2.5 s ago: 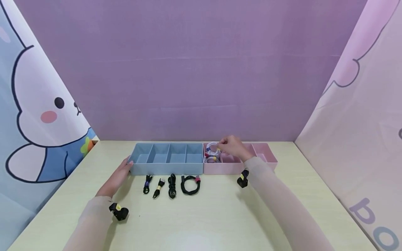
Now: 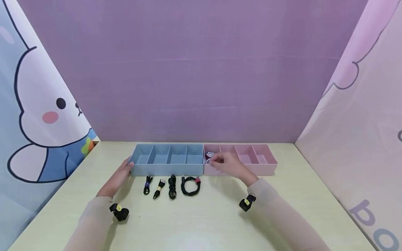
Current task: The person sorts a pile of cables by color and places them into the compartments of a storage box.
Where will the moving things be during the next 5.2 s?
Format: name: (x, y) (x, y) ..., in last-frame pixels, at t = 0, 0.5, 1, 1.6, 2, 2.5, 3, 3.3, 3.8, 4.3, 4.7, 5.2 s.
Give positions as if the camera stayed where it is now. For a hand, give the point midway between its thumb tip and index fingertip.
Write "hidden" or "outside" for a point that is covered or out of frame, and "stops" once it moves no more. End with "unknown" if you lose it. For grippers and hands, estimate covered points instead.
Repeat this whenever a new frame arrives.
coiled black cable with red tie: (190, 185) (190, 185) (190, 185) (190, 185) (190, 186) (190, 187) (192, 188) (192, 189) (192, 188) (192, 184) (193, 182) (193, 177)
right hand: (209, 164) (204, 173) (200, 180) (198, 185) (197, 186) (196, 186) (196, 185) (196, 185) (196, 183) (196, 179) (197, 176) (198, 172)

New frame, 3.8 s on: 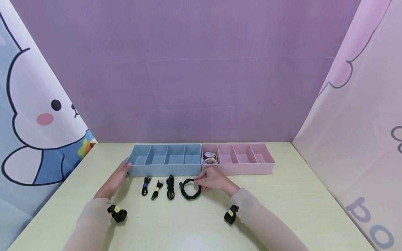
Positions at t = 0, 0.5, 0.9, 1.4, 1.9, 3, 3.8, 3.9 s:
coiled black cable with red tie: (190, 188) (191, 185) (191, 182) (191, 177) (193, 171) (195, 157) (194, 153) (194, 153)
right hand: (194, 183) (194, 179) (195, 176) (196, 172) (198, 166) (200, 153) (199, 149) (199, 149)

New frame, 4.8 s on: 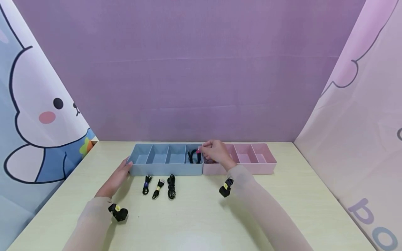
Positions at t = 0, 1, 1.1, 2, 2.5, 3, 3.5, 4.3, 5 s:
right hand: (199, 148) (198, 151) (198, 151) (187, 159) (182, 164) (177, 172) (174, 180) (170, 184) (171, 189)

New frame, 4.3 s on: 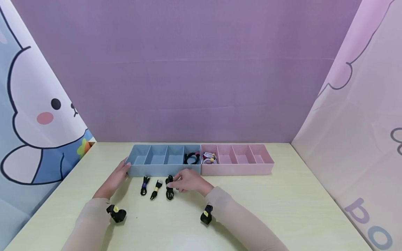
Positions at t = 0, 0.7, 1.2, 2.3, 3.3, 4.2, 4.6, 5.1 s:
long bundled black cable: (170, 188) (169, 187) (169, 187) (169, 186) (168, 183) (171, 174) (172, 171) (175, 168)
right hand: (169, 184) (169, 189) (167, 189) (167, 188) (167, 183) (169, 174) (171, 171) (174, 168)

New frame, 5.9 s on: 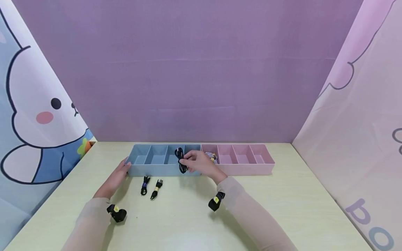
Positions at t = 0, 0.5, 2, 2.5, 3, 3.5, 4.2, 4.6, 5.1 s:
long bundled black cable: (181, 160) (184, 156) (189, 150) (189, 150) (188, 155) stops
right hand: (180, 161) (183, 157) (189, 150) (189, 150) (188, 151) (187, 151) (180, 157) (175, 162) (170, 170)

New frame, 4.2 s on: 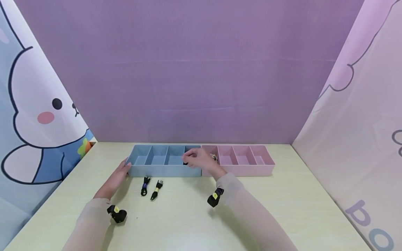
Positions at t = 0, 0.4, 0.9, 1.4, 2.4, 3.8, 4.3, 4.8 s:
right hand: (180, 158) (175, 163) (170, 171) (166, 177) (161, 182) (155, 187) (155, 189) (157, 192)

